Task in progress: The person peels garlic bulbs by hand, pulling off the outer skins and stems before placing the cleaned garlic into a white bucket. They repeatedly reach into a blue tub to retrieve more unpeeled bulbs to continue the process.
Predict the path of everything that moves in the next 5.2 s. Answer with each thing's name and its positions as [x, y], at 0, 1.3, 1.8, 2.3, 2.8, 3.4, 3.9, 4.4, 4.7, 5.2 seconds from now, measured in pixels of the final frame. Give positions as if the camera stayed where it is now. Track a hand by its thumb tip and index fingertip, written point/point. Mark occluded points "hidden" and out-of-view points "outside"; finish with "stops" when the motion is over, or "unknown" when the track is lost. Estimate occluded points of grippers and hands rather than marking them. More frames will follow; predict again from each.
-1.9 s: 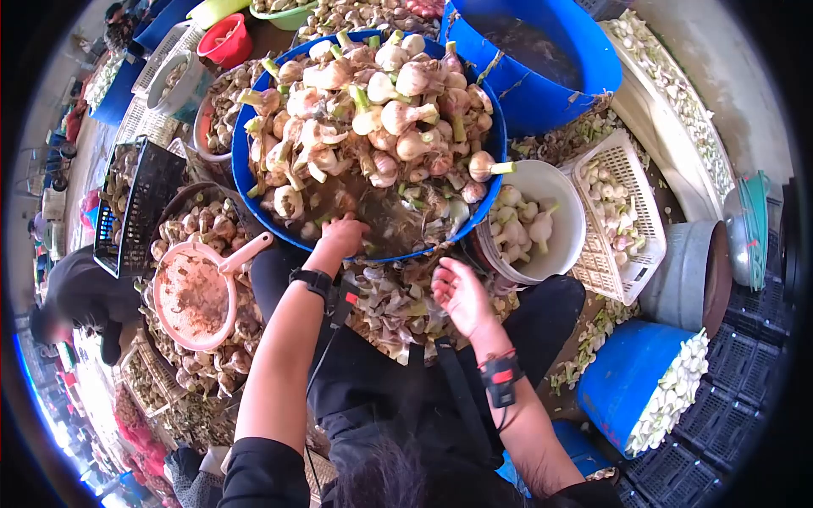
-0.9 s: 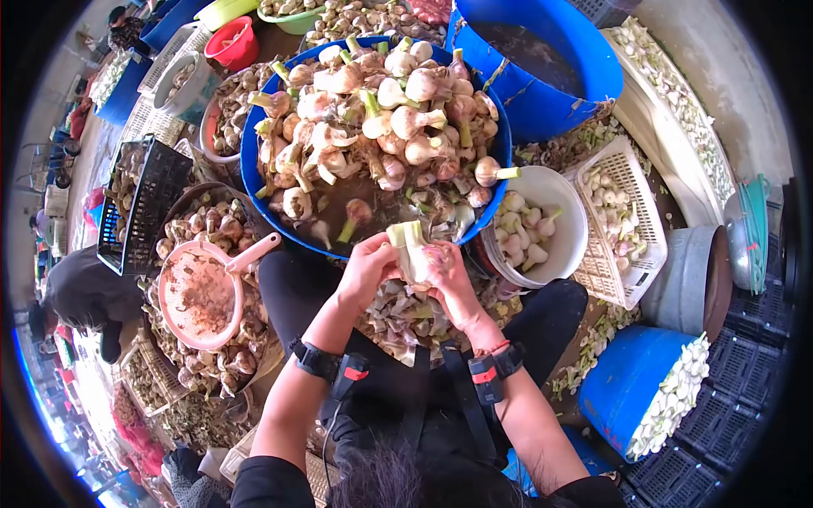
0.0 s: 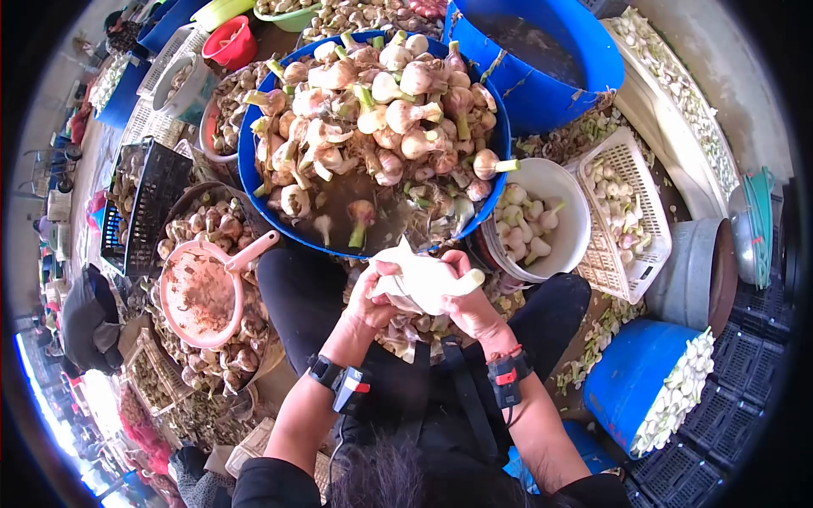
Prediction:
purple-streaked garlic bulb: [432, 287] [437, 290] [413, 298] [447, 272] hidden hidden hidden hidden hidden hidden
large garlic bulb with green stem: [361, 213] [361, 213] [361, 213] [361, 213] [381, 207] [403, 208] [430, 268] [439, 273] [436, 270] [446, 286]
left hand: [374, 271]/[398, 260] [438, 300]/[430, 303] [371, 253]/[370, 265] [442, 294]/[426, 263] [383, 213]/[354, 198] [414, 222]/[391, 202] [421, 255]/[417, 241] [431, 252]/[433, 249] [425, 275]/[433, 258] [427, 274]/[430, 266]
right hand: [444, 296]/[444, 255] [451, 267]/[436, 271] [445, 286]/[444, 274] [474, 258]/[475, 257] [485, 251]/[476, 249] [428, 259]/[443, 233] [417, 285]/[439, 235] [448, 281]/[438, 256] [455, 266]/[435, 254] [446, 302]/[444, 267]

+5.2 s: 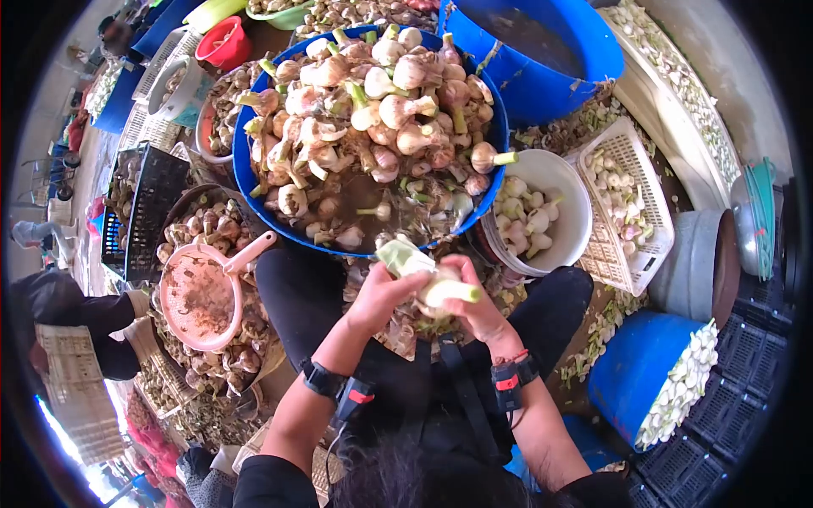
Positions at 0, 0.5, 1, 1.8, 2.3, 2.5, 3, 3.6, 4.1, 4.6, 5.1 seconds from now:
large garlic bulb with green stem: [440, 290] [492, 244] [455, 255] [497, 243] hidden hidden hidden hidden hidden hidden hidden
small white garlic bulb: hidden hidden hidden hidden [418, 240] [428, 250] [428, 275] [428, 290] [427, 282] [603, 211] hidden
small garlic bulb with thin stem: [382, 211] [382, 211] [382, 211] [382, 211] [382, 211] [382, 211] [382, 211] [382, 211] [382, 211] [382, 211] [422, 230]
left hand: [425, 273]/[428, 264] [385, 290]/[378, 278] [398, 253]/[393, 255] [395, 252]/[395, 251] [412, 223]/[418, 244] [403, 239]/[403, 241] [400, 266]/[397, 263] [415, 284]/[415, 282] [413, 264]/[414, 265] [411, 295]/[411, 288] [416, 232]/[414, 223]
right hand: [444, 301]/[442, 264] [521, 238]/[498, 224] [479, 251]/[469, 250] [523, 247]/[495, 242] [420, 263]/[435, 227] [418, 265]/[425, 234] [429, 283]/[427, 254] [442, 285]/[423, 265] [421, 304]/[425, 269] [622, 228]/[596, 199] [435, 248]/[434, 228]

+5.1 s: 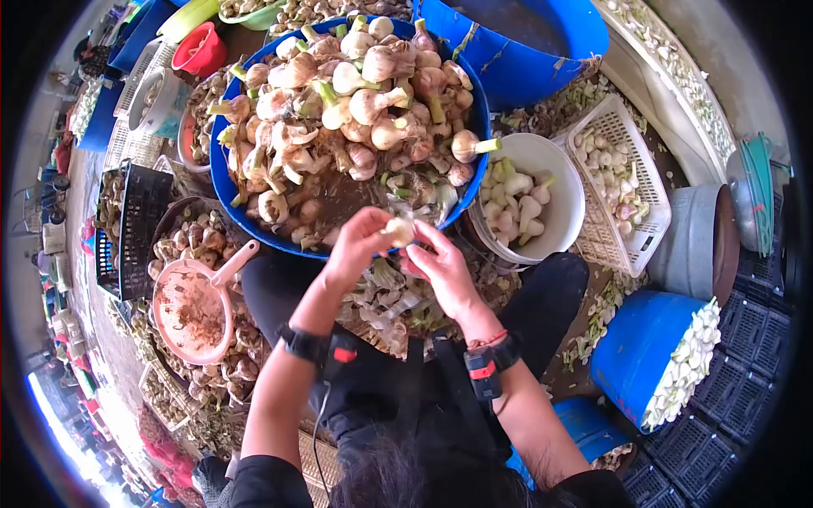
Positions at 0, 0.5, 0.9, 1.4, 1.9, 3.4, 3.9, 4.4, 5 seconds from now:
small garlic bulb with thin stem: [399, 232] [404, 262] [405, 266] [403, 274] [404, 276] hidden hidden hidden hidden
medium white garlic bulb: [339, 249] [339, 249] [339, 249] [339, 249] [339, 249] [394, 261] [415, 289] [404, 291] [395, 303]
left hand: [395, 233]/[393, 223] [382, 261]/[389, 264] [389, 269]/[392, 255] [398, 271]/[400, 272] [375, 256]/[383, 255] [377, 261]/[376, 252] [334, 260]/[333, 250] [395, 279]/[395, 271] [392, 271]/[395, 273]
right hand: [415, 249]/[414, 227] [408, 268]/[411, 242] [424, 258]/[408, 244] [411, 285]/[397, 259] [410, 280]/[404, 255] [388, 268]/[403, 236] [448, 283]/[429, 255] [421, 278]/[415, 256] [398, 317]/[400, 272]

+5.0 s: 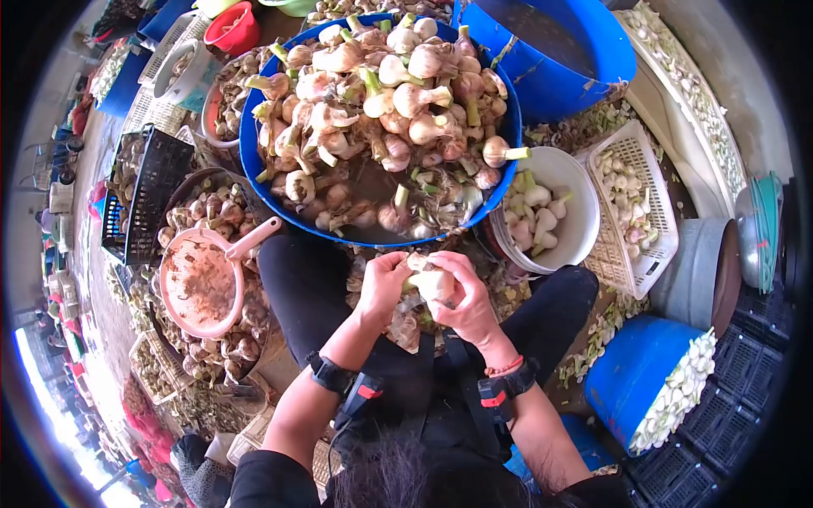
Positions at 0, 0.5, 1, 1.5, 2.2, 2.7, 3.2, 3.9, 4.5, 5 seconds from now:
medium white garlic bulb: [434, 283] [531, 242] hidden hidden hidden hidden hidden hidden hidden hidden
large pinkish garlic bulb: [394, 216] [394, 216] [421, 218] [444, 249] [463, 257] [465, 281] [447, 298] [436, 291] [485, 275] hidden
tan garlic bulb: hidden hidden hidden [375, 227] [375, 227] [375, 227] [375, 227] [375, 227] [375, 227] [413, 217]
left hand: [419, 260]/[422, 262] [382, 257]/[388, 249] [406, 207]/[422, 213] [413, 250]/[412, 242] [435, 265]/[431, 259] [350, 234]/[349, 230] [426, 282]/[427, 272] [422, 276]/[422, 267] [399, 254]/[395, 257] [406, 227]/[404, 213]
right hand: [425, 303]/[431, 259] [542, 247]/[512, 233] [452, 237]/[456, 219] [431, 258]/[453, 226] [452, 255]/[469, 237] [495, 265]/[467, 249] [459, 291]/[450, 265] [428, 302]/[428, 260] [507, 266]/[472, 258] [454, 239]/[446, 229]

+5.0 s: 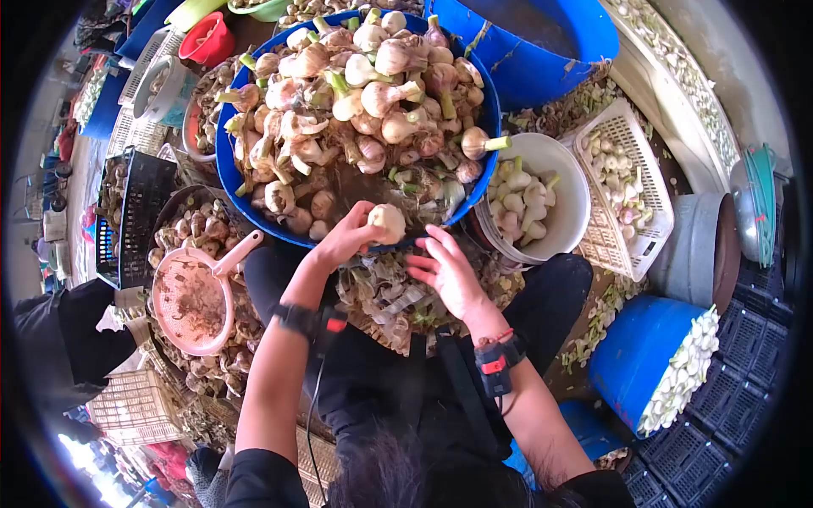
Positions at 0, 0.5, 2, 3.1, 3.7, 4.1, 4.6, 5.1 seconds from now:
tan garlic bulb: [386, 224] [405, 262] [412, 293] [453, 257] hidden hidden hidden hidden
small pale garlic bulb: [319, 230] [319, 230] [319, 230] [319, 230] [377, 219] [408, 251] [412, 258] [415, 259]
left hand: [384, 231]/[383, 216] [384, 262]/[382, 254] [396, 283]/[398, 267] [422, 295]/[416, 289] [378, 229]/[385, 208] [389, 254]/[390, 247] [395, 257]/[395, 256] [401, 267]/[401, 254]
right hand: [434, 241]/[426, 229] [400, 266]/[419, 235] [444, 269]/[415, 261] [482, 235]/[450, 240] [425, 233]/[420, 222] [400, 265]/[410, 235] [403, 271]/[417, 244] [438, 256]/[420, 244]

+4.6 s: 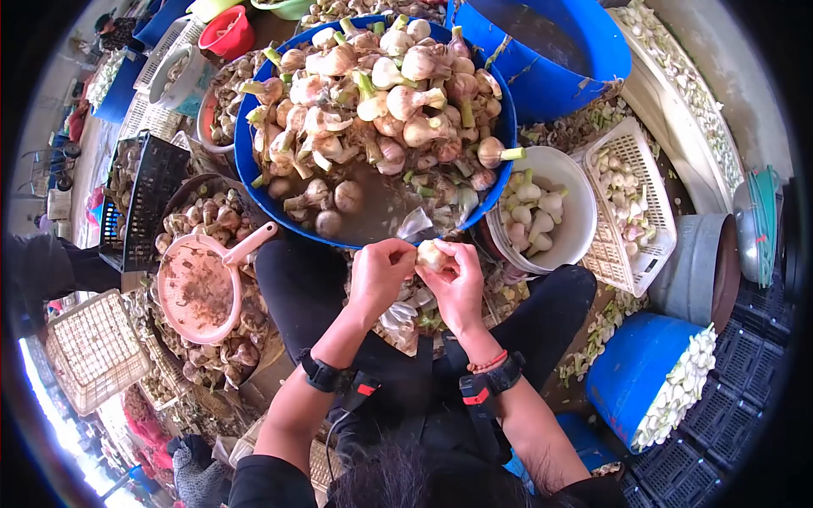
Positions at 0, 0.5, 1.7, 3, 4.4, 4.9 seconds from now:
round striped garlic bulb: [348, 196] [348, 196] [348, 196] [434, 267] [443, 284] [434, 299]
left hand: [413, 255]/[411, 254] [418, 265]/[419, 252] [397, 246]/[410, 246] [406, 263]/[404, 255] [418, 291]/[420, 273] [411, 282]/[414, 283]
right hand: [420, 268]/[434, 243] [455, 256]/[438, 244] [464, 252]/[445, 245] [419, 277]/[435, 246] [448, 292]/[443, 260] [441, 325]/[431, 273]

